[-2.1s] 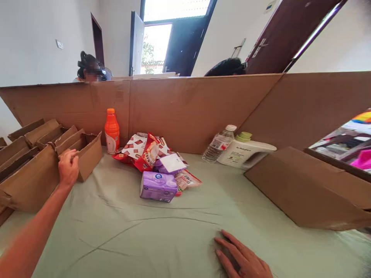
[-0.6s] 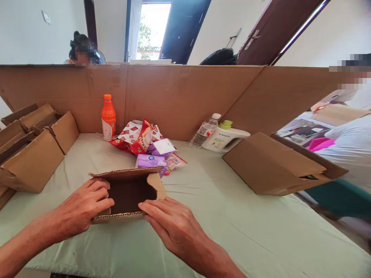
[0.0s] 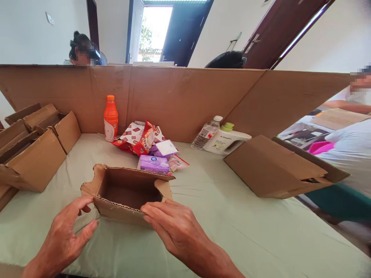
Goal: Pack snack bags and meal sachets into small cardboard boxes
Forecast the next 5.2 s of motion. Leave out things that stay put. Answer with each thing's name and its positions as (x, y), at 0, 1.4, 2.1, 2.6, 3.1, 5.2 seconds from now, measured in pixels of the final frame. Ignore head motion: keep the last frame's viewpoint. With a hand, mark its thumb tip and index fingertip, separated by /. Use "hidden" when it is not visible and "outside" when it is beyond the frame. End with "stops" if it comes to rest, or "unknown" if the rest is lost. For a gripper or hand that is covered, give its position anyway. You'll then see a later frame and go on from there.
small cardboard box with notched flaps: (128, 195) hidden (127, 211) (126, 213) (127, 212) (134, 209)
red snack bag: (147, 139) (141, 142) (133, 172) (112, 198) (116, 213) (119, 207)
white patterned snack pouch: (133, 133) (133, 133) (133, 133) (133, 133) (133, 133) (127, 118)
right hand: (150, 214)/(144, 222) (145, 134)/(144, 140) (152, 162)/(157, 165) (136, 182)/(137, 190) (135, 214)/(136, 220) (146, 126)/(141, 133)

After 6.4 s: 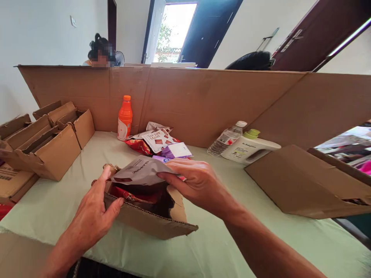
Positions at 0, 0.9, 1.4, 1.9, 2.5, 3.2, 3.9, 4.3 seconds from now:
white patterned snack pouch: (142, 173) (133, 177) (139, 187) (139, 189) (135, 189) (133, 186) (134, 191) (135, 191)
left hand: (118, 196)/(111, 168) (114, 205)/(111, 178) (113, 210)/(120, 190) (115, 211)/(123, 196) (116, 208)/(124, 196) (119, 207)/(126, 197) stops
right hand: (159, 172)/(162, 184) (155, 186)/(147, 189) (156, 192)/(157, 205) (162, 200)/(154, 205) (155, 197)/(152, 201) (147, 195)/(137, 190) (149, 197)/(140, 199) (147, 196)/(140, 197)

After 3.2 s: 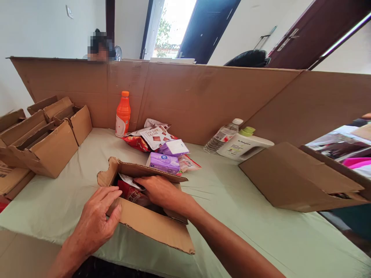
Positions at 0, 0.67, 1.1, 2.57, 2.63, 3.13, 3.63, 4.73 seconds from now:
small cardboard box with notched flaps: (145, 202) (145, 205) (144, 207) (141, 185) (142, 187) (149, 195) (149, 195) (148, 202)
white patterned snack pouch: (131, 182) (132, 187) (132, 187) (147, 189) stops
white patterned snack pouch: (157, 137) (157, 137) (157, 137) (148, 130) (148, 128) (147, 122) (126, 181) (152, 172)
left hand: (116, 202)/(124, 193) (115, 203)/(123, 194) (115, 204)/(124, 195) (115, 200)/(125, 195) (115, 201)/(124, 195) (107, 185)/(98, 160) (120, 190)/(122, 187) (123, 200)/(130, 194)
right hand: (145, 191)/(134, 186) (146, 193)/(138, 194) (144, 191)/(138, 192) (157, 138)/(157, 137) (162, 134)/(161, 133) (178, 131)/(173, 124) (166, 172)/(154, 141) (172, 181)/(156, 177)

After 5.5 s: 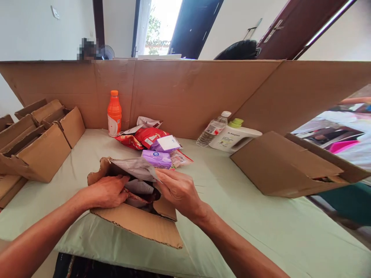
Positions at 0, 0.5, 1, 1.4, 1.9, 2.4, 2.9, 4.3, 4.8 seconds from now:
white patterned snack pouch: (139, 187) (139, 192) (137, 194) hidden hidden hidden hidden hidden (137, 199)
white patterned snack pouch: (136, 168) (132, 182) (131, 184) (128, 186) (130, 188) (132, 189) (128, 188) (124, 186) (131, 190)
left hand: (125, 194)/(130, 188) (125, 193)/(128, 197) (124, 194)/(125, 200) (123, 195)/(122, 203) (118, 186)/(127, 182) (123, 189)/(122, 191) (123, 193)/(119, 196) (121, 196)/(121, 200) (122, 197)/(124, 197)
right hand: (159, 175)/(146, 174) (151, 189)/(147, 191) (141, 187)/(143, 190) (138, 189)/(137, 193) (136, 188)/(131, 188) (138, 196)/(131, 191) (137, 202)/(132, 196) (136, 197)/(132, 197) (139, 181)/(132, 180)

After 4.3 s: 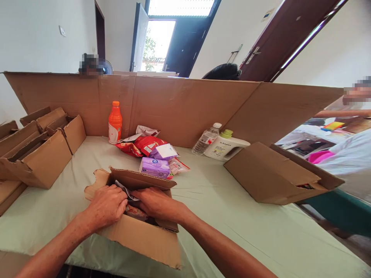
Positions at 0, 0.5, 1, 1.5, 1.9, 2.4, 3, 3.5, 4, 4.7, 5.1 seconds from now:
small cardboard box with notched flaps: (136, 212) (138, 212) (138, 213) (137, 215) (136, 217) (136, 217) (138, 213) (140, 213) (139, 209) (139, 210) (140, 203)
white patterned snack pouch: (126, 192) (134, 196) (131, 196) (127, 193) (127, 196) (127, 195) (132, 197) (132, 199) (138, 194) stops
left hand: (124, 202)/(123, 206) (125, 203)/(126, 203) (124, 202)/(127, 201) (122, 200)/(126, 200) (120, 203)/(125, 202) (119, 203)/(125, 200) (118, 199)/(128, 189) (117, 198)/(128, 188) (83, 196)/(83, 182) (107, 214)/(113, 198) (107, 191)/(104, 173)
right hand: (138, 203)/(134, 203) (142, 186)/(135, 185) (138, 193)/(131, 194) (134, 200)/(131, 203) (134, 206)/(131, 206) (136, 205)/(134, 205) (141, 194)/(134, 197) (141, 196)/(137, 202) (179, 196)/(171, 192) (175, 248)/(160, 220) (164, 206)/(167, 181)

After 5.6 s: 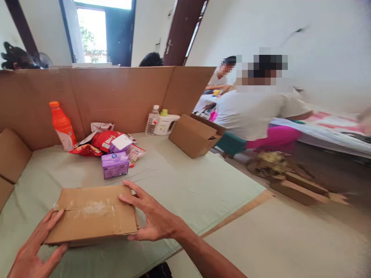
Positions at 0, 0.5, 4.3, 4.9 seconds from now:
small cardboard box with notched flaps: (94, 215) (170, 209) (185, 182) (185, 182)
open brown cardboard box: hidden hidden (87, 229) (81, 241)
purple tissue pack: (115, 164) (115, 164) hidden (41, 247)
left hand: (61, 242)/(59, 213) (128, 219)/(133, 196) (31, 274)/(44, 271) outside
right hand: (130, 247)/(118, 199) (200, 227)/(186, 191) unknown

